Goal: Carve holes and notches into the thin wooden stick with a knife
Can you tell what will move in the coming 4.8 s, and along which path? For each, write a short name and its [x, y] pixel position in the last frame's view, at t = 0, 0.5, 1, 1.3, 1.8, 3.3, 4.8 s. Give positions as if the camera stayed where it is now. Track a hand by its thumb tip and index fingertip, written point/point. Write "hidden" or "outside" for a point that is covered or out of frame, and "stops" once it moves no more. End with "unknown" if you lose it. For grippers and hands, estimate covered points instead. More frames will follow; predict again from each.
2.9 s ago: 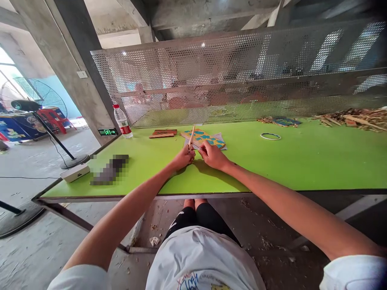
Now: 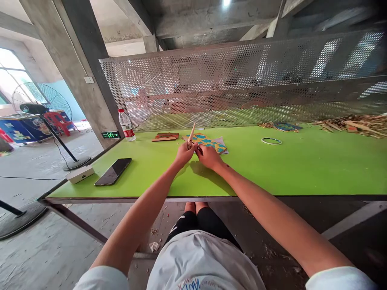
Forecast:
thin carved wooden stick: [191, 137] [191, 138] [192, 138] [192, 141] [193, 141] [186, 152] [182, 150]

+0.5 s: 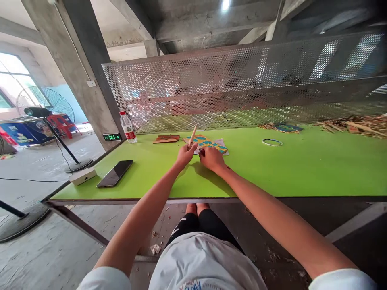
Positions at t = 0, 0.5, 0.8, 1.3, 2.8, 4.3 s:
thin carved wooden stick: [192, 139] [193, 139] [193, 142] [194, 143] [187, 154] [183, 151]
left hand: [197, 145]/[196, 144] [198, 147]/[197, 146] [198, 148]/[196, 147] [198, 149]/[195, 148] [183, 136]/[181, 134] [184, 134]/[183, 132]

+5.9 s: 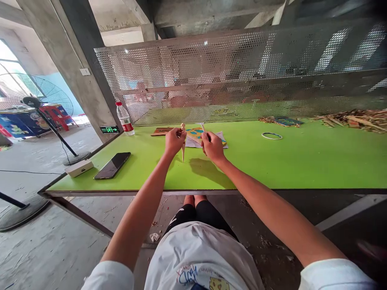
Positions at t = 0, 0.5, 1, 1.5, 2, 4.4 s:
thin carved wooden stick: [183, 143] [188, 149] [190, 159] [192, 159] [197, 160] [197, 162]
left hand: [187, 133]/[184, 130] [193, 145]/[192, 143] [197, 156]/[196, 154] [197, 156]/[196, 154] [199, 158]/[196, 157] [196, 161]/[192, 167]
right hand: [199, 136]/[199, 133] [199, 135]/[200, 132] [200, 135]/[200, 133] [200, 135]/[200, 133] [208, 131]/[210, 128] [201, 121]/[209, 137]

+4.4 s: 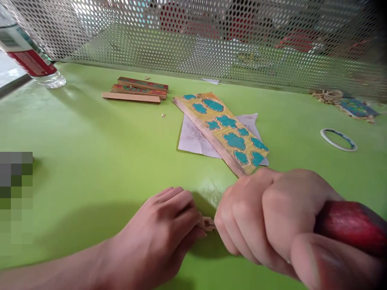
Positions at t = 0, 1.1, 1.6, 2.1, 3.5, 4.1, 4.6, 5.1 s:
left hand: [203, 225]/[193, 241] [199, 221]/[192, 240] [199, 221]/[191, 243] [201, 223]/[192, 242] [198, 214]/[194, 237] [193, 221]/[195, 241] [197, 220]/[194, 239] [196, 218]/[192, 238]

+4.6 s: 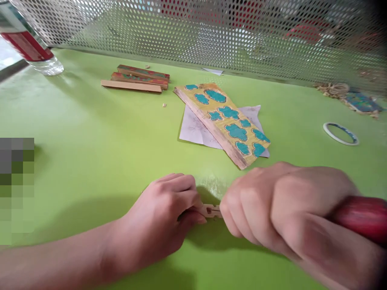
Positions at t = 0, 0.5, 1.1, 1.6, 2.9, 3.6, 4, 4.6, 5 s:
red-handled carving knife: hidden hidden hidden hidden [303, 171] hidden hidden [290, 166] [311, 179]
left hand: [197, 206]/[193, 223] [196, 205]/[192, 223] [189, 204]/[190, 226] [194, 206]/[192, 225] [200, 209]/[199, 220] [195, 209]/[201, 221] [196, 209]/[199, 220] [201, 210]/[199, 219] [200, 209]/[199, 220]

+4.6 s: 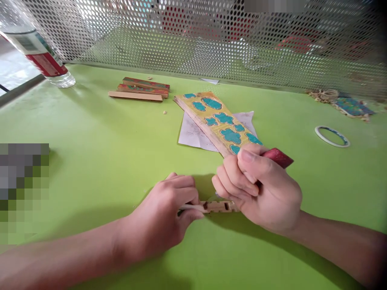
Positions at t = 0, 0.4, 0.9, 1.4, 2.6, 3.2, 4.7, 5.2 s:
red-handled carving knife: [266, 163] [278, 172] [267, 182] [296, 187] [257, 168] hidden [261, 159] [255, 166]
left hand: [199, 208]/[197, 216] [198, 208]/[197, 217] [197, 208]/[199, 218] [193, 206]/[193, 219] [199, 207]/[195, 218] [192, 204]/[195, 224] [194, 205]/[197, 221] [196, 203]/[194, 218]
right hand: [240, 153]/[261, 187] [250, 161]/[273, 202] [224, 190]/[261, 219] [260, 182]/[279, 221] [244, 140]/[263, 176] unknown

